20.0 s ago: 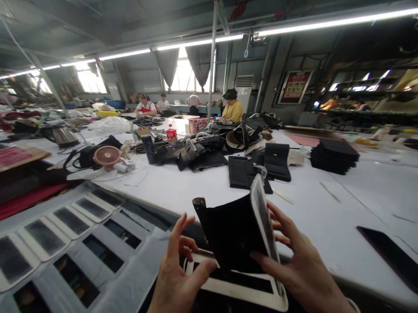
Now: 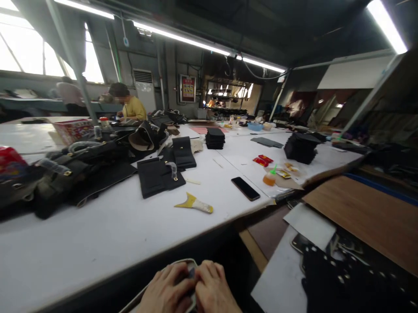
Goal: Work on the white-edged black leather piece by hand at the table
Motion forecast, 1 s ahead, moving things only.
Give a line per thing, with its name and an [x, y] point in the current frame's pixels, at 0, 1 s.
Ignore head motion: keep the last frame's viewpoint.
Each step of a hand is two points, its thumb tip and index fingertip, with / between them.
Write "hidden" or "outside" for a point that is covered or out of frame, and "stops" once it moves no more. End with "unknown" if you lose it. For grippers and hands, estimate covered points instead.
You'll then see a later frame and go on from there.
white-edged black leather piece: [189, 283] [178, 306]
left hand: [188, 300]/[199, 284] [190, 289]/[197, 279]
right hand: [194, 290]/[197, 292] [199, 305]/[191, 304]

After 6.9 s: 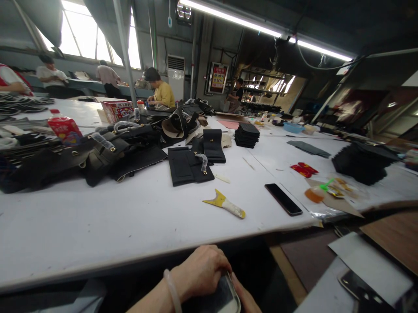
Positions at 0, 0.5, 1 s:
white-edged black leather piece: [221, 296] [219, 300] [217, 303]

